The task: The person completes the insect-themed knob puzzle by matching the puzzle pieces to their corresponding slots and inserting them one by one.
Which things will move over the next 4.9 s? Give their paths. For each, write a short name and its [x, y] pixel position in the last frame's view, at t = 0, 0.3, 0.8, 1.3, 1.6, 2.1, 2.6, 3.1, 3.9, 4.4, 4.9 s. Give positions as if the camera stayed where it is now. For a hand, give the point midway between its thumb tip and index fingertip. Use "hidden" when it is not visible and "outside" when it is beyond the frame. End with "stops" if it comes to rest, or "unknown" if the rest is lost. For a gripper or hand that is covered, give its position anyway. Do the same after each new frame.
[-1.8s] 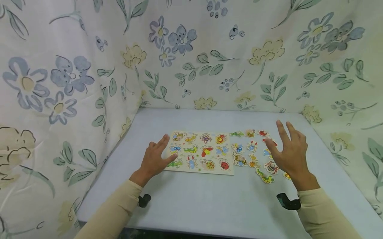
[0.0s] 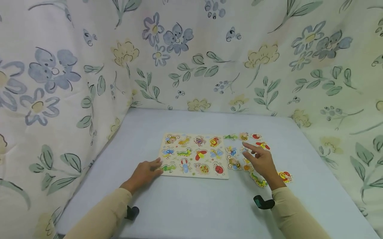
striped bee puzzle piece with blue wings: [234, 164] [234, 164] [233, 163] [233, 160] [228, 151] [213, 139] [193, 132] [180, 132] [168, 140] stops
right hand: [243, 149] [235, 159] [232, 164] [233, 159] [227, 149] [212, 139] [191, 132] [177, 133] [167, 139] stops

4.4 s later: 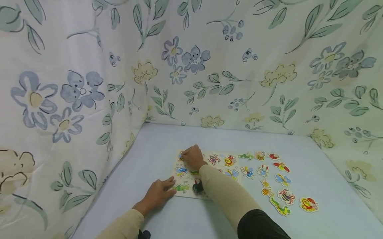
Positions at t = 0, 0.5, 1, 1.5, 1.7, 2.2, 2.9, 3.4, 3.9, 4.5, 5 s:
orange ant puzzle piece: [266, 189] [266, 189] [266, 189] [266, 189] [266, 189] [266, 189] [266, 189] [269, 188] [268, 182] [253, 165] [234, 155]
right hand: [181, 156] [182, 155] [196, 147] [221, 147] [233, 150] [254, 163] [268, 180] [267, 187] [267, 179] [252, 163] [233, 153]

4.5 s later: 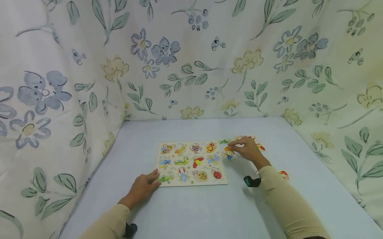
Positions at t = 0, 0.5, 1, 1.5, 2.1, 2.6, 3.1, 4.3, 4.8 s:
orange ant puzzle piece: [229, 149] [211, 142] [196, 140] [186, 143] [179, 148] [178, 151] stops
right hand: [229, 147] [211, 140] [196, 139] [185, 141] [178, 145] [177, 149] [176, 150] [188, 145] [217, 139]

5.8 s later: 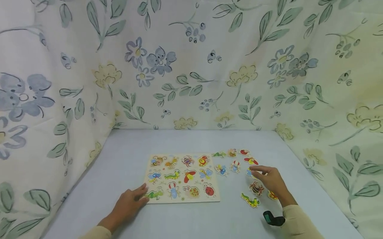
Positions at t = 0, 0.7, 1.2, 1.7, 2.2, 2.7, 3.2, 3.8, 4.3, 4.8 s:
striped spider puzzle piece: [257, 189] [257, 190] [255, 181] [246, 169] [221, 157] [199, 154] [188, 159] stops
right hand: [251, 171] [256, 190] [257, 180] [245, 167] [220, 156] [199, 153] [188, 156] [186, 160] [186, 161] [208, 155]

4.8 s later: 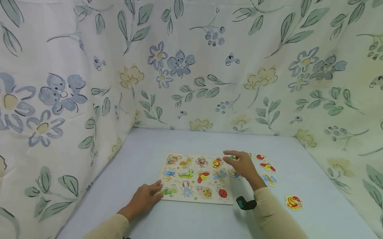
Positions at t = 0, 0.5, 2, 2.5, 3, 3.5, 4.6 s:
red and yellow bee puzzle piece: [293, 202] [293, 202] [292, 202] [292, 202] [288, 190] [272, 174] [232, 161]
right hand: [223, 157] [271, 169] [295, 202] [295, 203] [291, 190] [276, 173] [234, 160]

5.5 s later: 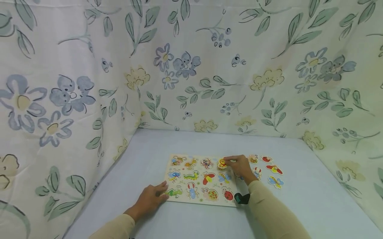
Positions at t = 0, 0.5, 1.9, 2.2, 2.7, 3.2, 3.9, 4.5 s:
right hand: [224, 162] [223, 163] [227, 157] [242, 151] [246, 158] [245, 163] [242, 170] [242, 172]

